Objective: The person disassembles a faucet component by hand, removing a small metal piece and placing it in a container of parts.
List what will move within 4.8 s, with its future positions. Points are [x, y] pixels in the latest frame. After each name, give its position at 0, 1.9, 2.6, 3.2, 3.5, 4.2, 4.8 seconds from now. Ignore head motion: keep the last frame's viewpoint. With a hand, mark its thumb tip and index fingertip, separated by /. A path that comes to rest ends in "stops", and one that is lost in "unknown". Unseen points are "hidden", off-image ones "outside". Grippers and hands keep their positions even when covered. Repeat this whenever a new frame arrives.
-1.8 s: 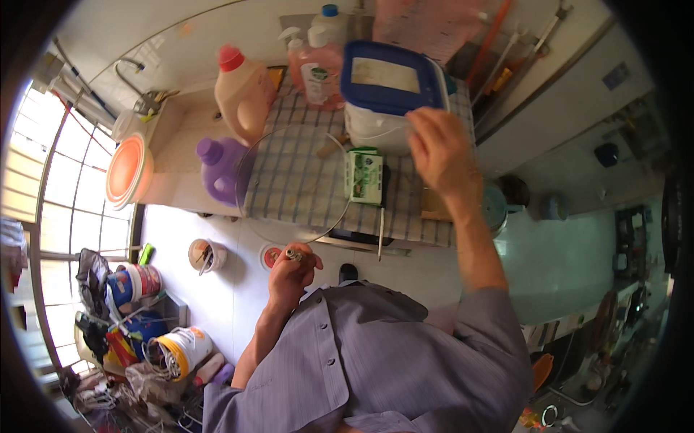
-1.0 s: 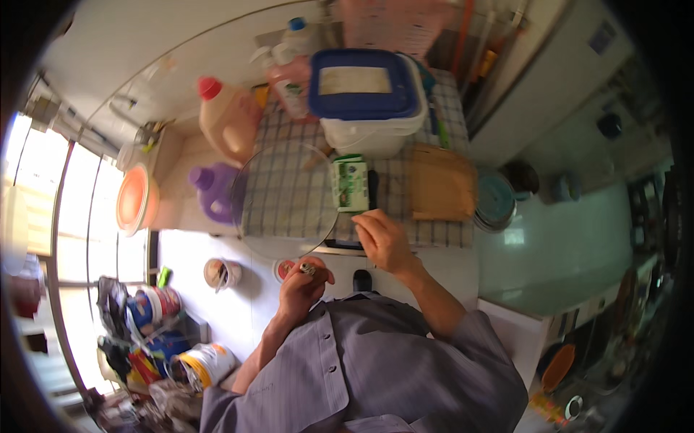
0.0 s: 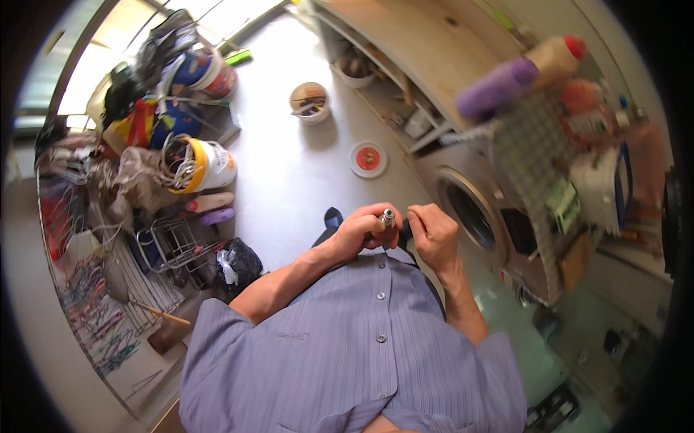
faucet component with metal stem and brown body: [386, 220] [248, 76] [210, 71] [220, 90] [239, 77] [284, 86] [280, 83]
left hand: [380, 228]/[396, 228] [244, 75]/[256, 73] [208, 69]/[216, 67] [219, 88]/[225, 86] [236, 76]/[243, 74] [282, 84]/[288, 82] [280, 81]/[285, 79]
right hand: [412, 214]/[413, 211] [292, 105]/[296, 101] [255, 104]/[259, 101] [253, 120]/[256, 117] [276, 118]/[276, 114] [361, 50]/[359, 39] [354, 41]/[353, 34]

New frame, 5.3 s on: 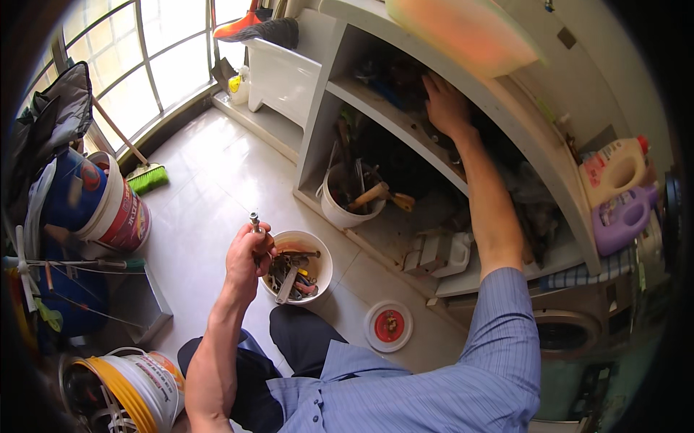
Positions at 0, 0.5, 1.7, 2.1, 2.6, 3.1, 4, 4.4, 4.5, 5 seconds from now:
faucet component with metal stem and brown body: [259, 236] [267, 241] [263, 238] [278, 239] [292, 244] [295, 238] [297, 241] [294, 243] [295, 240] [298, 237]
left hand: [259, 235]/[267, 230] [267, 239]/[276, 236] [263, 238]/[274, 233] [276, 240]/[288, 235] [293, 249]/[303, 244] [294, 243]/[304, 238] [297, 246]/[305, 243] [295, 250]/[303, 247] [296, 247]/[305, 245] [299, 243]/[309, 240]
right hand: [428, 98]/[426, 72] [434, 92]/[439, 80] [402, 70]/[412, 63] [399, 74]/[398, 68] [432, 89]/[421, 80] [415, 81]/[419, 72] [401, 81]/[405, 77] [388, 89]/[392, 75] [392, 89]/[395, 71] [407, 83]/[410, 74]

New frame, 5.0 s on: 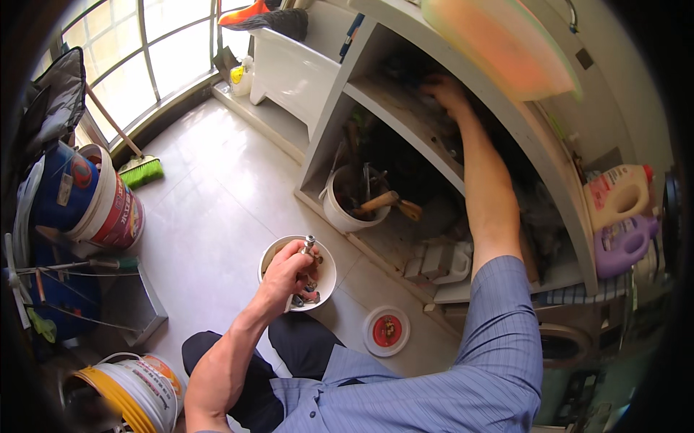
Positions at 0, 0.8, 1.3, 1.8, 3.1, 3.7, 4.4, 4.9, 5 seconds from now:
faucet component with metal stem and brown body: [307, 251] [290, 256] [285, 260] [264, 257] [340, 289] [345, 282] [338, 271] [331, 268] [327, 267]
flat gray metal plate: hidden [494, 174] [461, 165] [409, 113] stops
crumpled clear plastic bag: hidden [581, 255] [581, 255] [581, 255] [581, 255] [577, 294] [600, 331] [557, 245] [551, 238]
left hand: [309, 258]/[318, 253] [292, 258]/[299, 254] [285, 262]/[292, 255] [265, 258]/[274, 250] [338, 294]/[348, 287] [345, 288]/[354, 279] [337, 274]/[346, 268] [331, 271]/[339, 265] [328, 270]/[335, 264]
right hand: [419, 88]/[421, 79] [504, 197]/[509, 188] [482, 199]/[485, 197] [418, 145]/[424, 142] [547, 201]/[553, 199] [562, 221]/[564, 218] [540, 230]/[553, 219] [517, 184]/[526, 177] [520, 180]/[528, 174]

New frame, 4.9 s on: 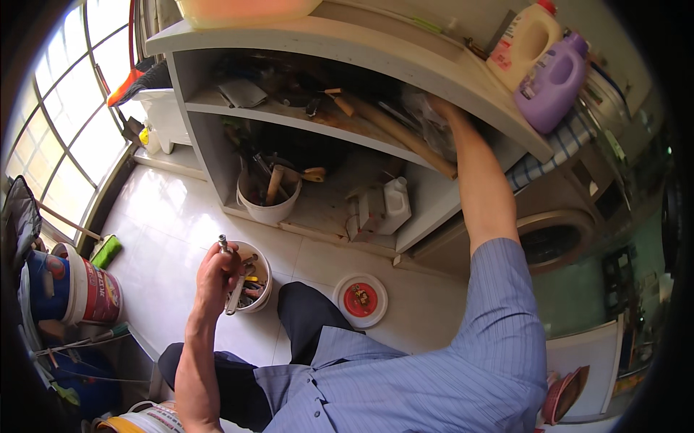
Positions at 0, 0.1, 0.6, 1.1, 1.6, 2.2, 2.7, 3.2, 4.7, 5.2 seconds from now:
faucet component with metal stem and brown body: [227, 253] [223, 253] [228, 241] [227, 238] [227, 242] [227, 237] [240, 237] [252, 243] [240, 252] [244, 251]
translucent white plastic bag of parts: hidden hidden hidden hidden hidden hidden hidden hidden [412, 111] [426, 120]
left hand: [226, 255]/[235, 249] [224, 256]/[233, 248] [227, 244]/[236, 238] [227, 241]/[237, 234] [226, 244]/[236, 238] [228, 242]/[238, 234] [240, 239]/[247, 234] [253, 242]/[259, 240] [240, 252]/[246, 249] [244, 252]/[250, 248]
right hand: [414, 97]/[424, 87] [418, 92]/[428, 83] [479, 100]/[479, 99] [498, 103]/[489, 96] [463, 92]/[466, 88] [462, 101]/[467, 88] [469, 124]/[477, 116] [440, 130]/[450, 132] [406, 100]/[412, 86] [447, 100]/[448, 90]

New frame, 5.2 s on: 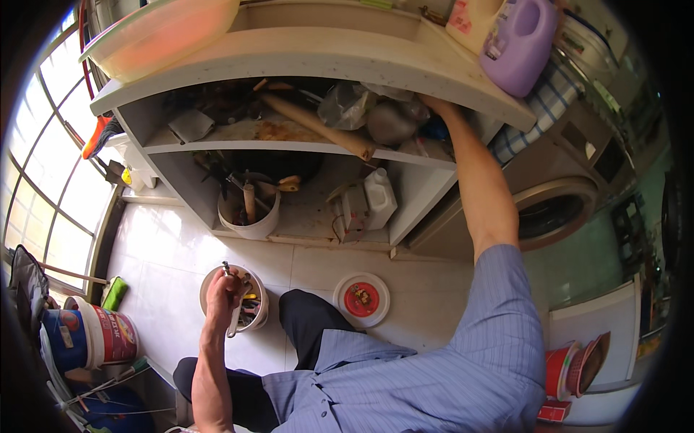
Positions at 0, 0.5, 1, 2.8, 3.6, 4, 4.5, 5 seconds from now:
faucet component with metal stem and brown body: [230, 277] [236, 276] [242, 273] [256, 294] [259, 290] [264, 288] hidden hidden
translucent white plastic bag of parts: [393, 105] [406, 120] [456, 210] [292, 238] [296, 229] [302, 229] [286, 271] [238, 347]
left hand: [230, 278]/[235, 273] [236, 277]/[241, 272] [242, 276]/[248, 271] [268, 289]/[268, 290] [274, 288]/[273, 280] [278, 287]/[276, 280] [247, 282]/[262, 274] [230, 300]/[255, 275]
right hand: [410, 78]/[411, 68] [436, 106]/[436, 87] [469, 206]/[478, 195] [281, 259]/[274, 254] [285, 263]/[278, 243] [290, 257]/[283, 241] [267, 303]/[254, 292] [261, 364]/[242, 348]

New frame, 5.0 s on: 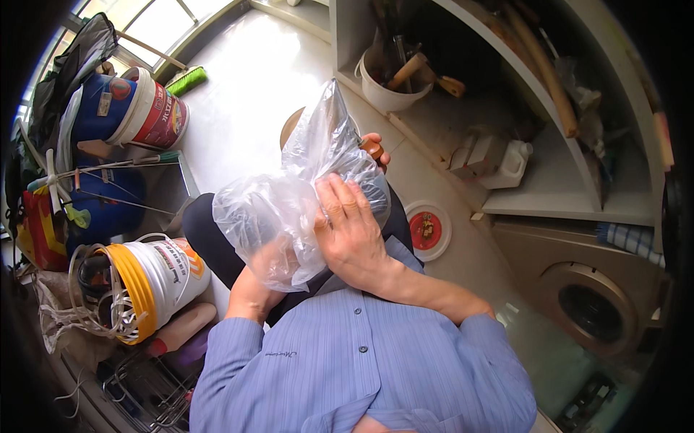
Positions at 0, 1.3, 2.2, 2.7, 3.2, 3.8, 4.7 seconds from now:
translucent white plastic bag of parts: [307, 195] [257, 207] [257, 196] [275, 247] [265, 245] [272, 202] [268, 208]
left hand: [331, 141]/[376, 136] [289, 125]/[304, 119] [289, 134]/[299, 138] [280, 222]/[296, 223] [264, 240]/[279, 238] [256, 220]/[271, 220] [235, 206]/[240, 215]
right hand: [322, 228]/[316, 199] [340, 180]/[329, 185] [345, 186]/[343, 177] [305, 245]/[309, 222] [273, 233]/[270, 235] [283, 184]/[282, 196] [298, 185]/[308, 188]

